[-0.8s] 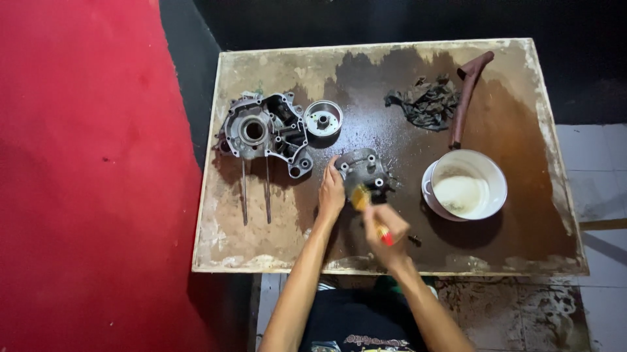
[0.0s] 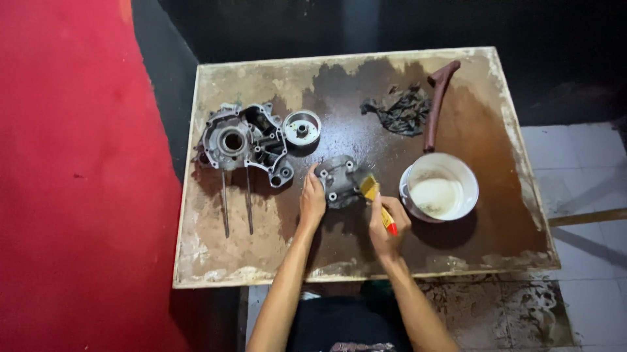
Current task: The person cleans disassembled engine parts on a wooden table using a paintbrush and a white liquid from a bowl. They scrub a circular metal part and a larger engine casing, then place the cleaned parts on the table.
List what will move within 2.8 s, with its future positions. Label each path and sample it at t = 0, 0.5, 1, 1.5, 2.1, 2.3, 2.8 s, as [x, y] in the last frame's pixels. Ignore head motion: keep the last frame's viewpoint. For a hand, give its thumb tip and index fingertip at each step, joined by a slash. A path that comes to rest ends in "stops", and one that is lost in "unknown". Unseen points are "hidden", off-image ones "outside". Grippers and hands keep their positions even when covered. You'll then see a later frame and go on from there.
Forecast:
yellow paintbrush with red-tipped handle: [380, 205] [354, 225] [378, 208] [367, 212] [354, 217] [372, 205] [378, 203]
right hand: [378, 196]/[376, 200] [348, 217]/[349, 223] [376, 200]/[371, 203] [365, 205]/[360, 209] [357, 208]/[353, 212] [369, 200]/[365, 205] [375, 194]/[371, 203]

